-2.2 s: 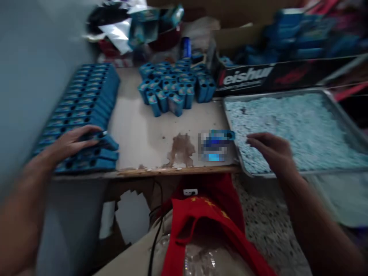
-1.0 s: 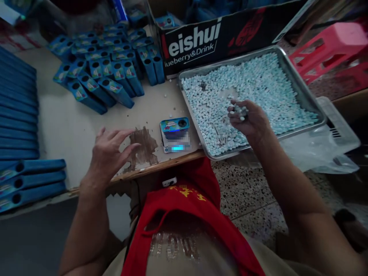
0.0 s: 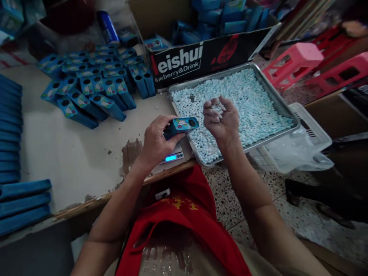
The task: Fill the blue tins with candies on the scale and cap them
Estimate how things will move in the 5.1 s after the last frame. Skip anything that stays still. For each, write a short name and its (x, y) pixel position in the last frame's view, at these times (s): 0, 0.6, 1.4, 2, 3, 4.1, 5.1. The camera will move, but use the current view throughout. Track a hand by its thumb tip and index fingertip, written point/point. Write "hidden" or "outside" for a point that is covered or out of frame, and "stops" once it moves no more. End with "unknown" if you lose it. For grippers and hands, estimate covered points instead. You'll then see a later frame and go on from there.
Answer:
blue candy tin: (182, 126) (206, 118) (170, 133) (165, 139) (166, 139) (166, 140) (184, 129)
handful of light blue candies: (216, 110) (229, 105) (223, 120) (214, 130) (200, 133) hidden hidden
left hand: (182, 134)/(179, 122) (206, 126)/(205, 113) (173, 138)/(165, 129) (148, 142)/(139, 131) (162, 138)/(162, 137) (141, 132)/(137, 127) (179, 133)/(190, 128)
right hand: (217, 92)/(215, 103) (241, 65)/(220, 82) (226, 105)/(230, 112) (205, 121)/(207, 121) (188, 125)/(196, 129) (222, 109)/(214, 120) (198, 117)/(193, 125)

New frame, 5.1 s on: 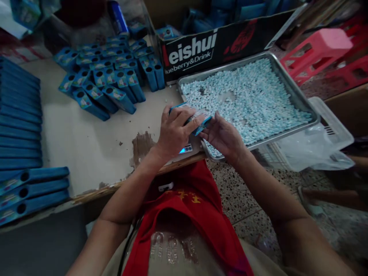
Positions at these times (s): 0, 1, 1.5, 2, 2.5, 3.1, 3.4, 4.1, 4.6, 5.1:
blue candy tin: (194, 120) (177, 132) (176, 136) (176, 136) (177, 135) (96, 133) (21, 166) (31, 171) (37, 164) (37, 164)
blue candy tin: (120, 100) (120, 100) (120, 100) (120, 100) (120, 100) (120, 100) (126, 111) (174, 131) (178, 130) (178, 130)
left hand: (188, 125)/(200, 120) (183, 137)/(174, 126) (166, 136)/(156, 121) (167, 130)/(157, 117) (174, 141)/(172, 122) (107, 136)/(101, 122) (39, 164)/(43, 151) (49, 163)/(50, 154) (100, 147)/(102, 139) (146, 145)/(148, 138)
right hand: (209, 108)/(203, 117) (205, 122)/(205, 119) (222, 120)/(223, 114) (202, 104)/(198, 100) (190, 107)/(186, 106) (145, 101)/(135, 99) (121, 104)/(123, 104) (177, 131)/(184, 132) (214, 140)/(209, 121) (209, 119)/(218, 122)

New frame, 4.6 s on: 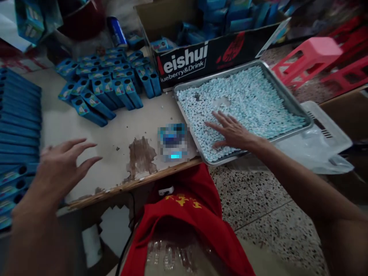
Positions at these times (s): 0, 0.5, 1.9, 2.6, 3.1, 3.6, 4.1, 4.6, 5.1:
blue candy tin: (173, 135) (173, 135) (210, 113) (170, 132) (172, 139) stops
handful of light blue candies: hidden (214, 128) (228, 102) hidden hidden hidden hidden hidden hidden
left hand: (97, 153)/(99, 146) (142, 151)/(145, 144) (210, 119)/(209, 108) (175, 137)/(169, 128) (162, 144)/(152, 131) (146, 142)/(140, 136) (153, 147)/(149, 140) (146, 150)/(142, 140) (147, 149)/(145, 141)
right hand: (210, 145)/(205, 127) (204, 125)/(214, 127) (244, 71)/(223, 77) (215, 118)/(217, 120) (210, 147)/(200, 133) unknown

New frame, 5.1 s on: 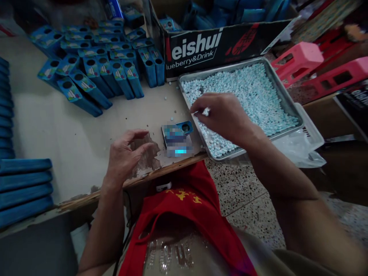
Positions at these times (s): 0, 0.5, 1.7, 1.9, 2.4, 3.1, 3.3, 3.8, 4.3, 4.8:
blue candy tin: (178, 132) (178, 132) (178, 132) (178, 132) (178, 132) (181, 131) (181, 135) (182, 131) (57, 121) outside
blue candy tin: (79, 97) (79, 97) (79, 97) (79, 97) (79, 97) (79, 97) (79, 97) (79, 97) (79, 97) (87, 106)
left hand: (151, 143)/(148, 134) (155, 139)/(151, 132) (145, 146)/(141, 139) (144, 144)/(141, 137) (166, 124)/(163, 119) (185, 128)/(183, 126) (174, 127)/(168, 123) (184, 139)/(182, 122) (64, 126)/(51, 110) (10, 159)/(18, 143)
right hand: (201, 115)/(190, 115) (201, 124)/(196, 118) (190, 130)/(183, 132) (199, 121)/(195, 122) (217, 136)/(211, 128) (215, 129)/(216, 127) (209, 126)/(211, 125) (189, 125)/(186, 125) (168, 115)/(167, 115) (89, 102)/(85, 100)

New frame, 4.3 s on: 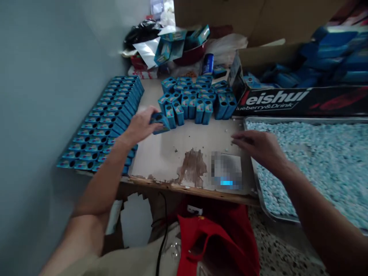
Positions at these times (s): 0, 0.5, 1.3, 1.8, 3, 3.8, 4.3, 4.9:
blue candy tin: (160, 123) (124, 128) hidden hidden hidden hidden hidden hidden
blue candy tin: (170, 117) (171, 117) (226, 155) (211, 153) (241, 152) (257, 152) (243, 161) (243, 161)
handful of light blue candies: hidden hidden hidden hidden (311, 161) (318, 166) (307, 178) (296, 177)
left hand: (161, 126)/(160, 116) (132, 135)/(134, 127) unknown
right hand: (231, 141)/(228, 140) (176, 116)/(173, 113) (243, 158)/(247, 157) (305, 163)/(334, 150) (322, 142)/(302, 151) (332, 156)/(339, 159) (301, 159)/(305, 166) (290, 165)/(294, 164)

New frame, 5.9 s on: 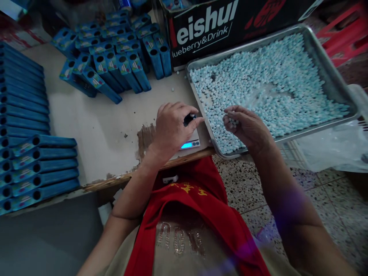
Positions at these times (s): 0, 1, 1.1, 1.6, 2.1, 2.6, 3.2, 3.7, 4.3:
blue candy tin: (189, 120) (179, 127) (179, 127) (179, 127) (179, 127) (179, 127) (179, 127) (183, 124) (26, 140)
blue candy tin: (103, 86) (103, 86) (103, 86) (103, 86) (103, 86) (103, 86) (103, 86) (103, 86) (108, 96)
handful of light blue candies: (232, 122) (226, 109) (234, 115) hidden hidden hidden hidden hidden hidden
left hand: (202, 120)/(198, 116) (157, 125)/(153, 120) (158, 125)/(155, 120) (152, 129)/(144, 119) (159, 138)/(150, 122) (155, 130)/(149, 120) (165, 133)/(157, 121) (186, 127)/(188, 118) (44, 141)/(46, 132)
right hand: (224, 112)/(226, 112) (210, 101)/(223, 104) (221, 106)/(230, 107) (195, 113)/(203, 112) (180, 133)/(182, 121) (219, 111)/(224, 106) (178, 116)/(190, 120) (203, 106)/(205, 102) (106, 94)/(104, 96)

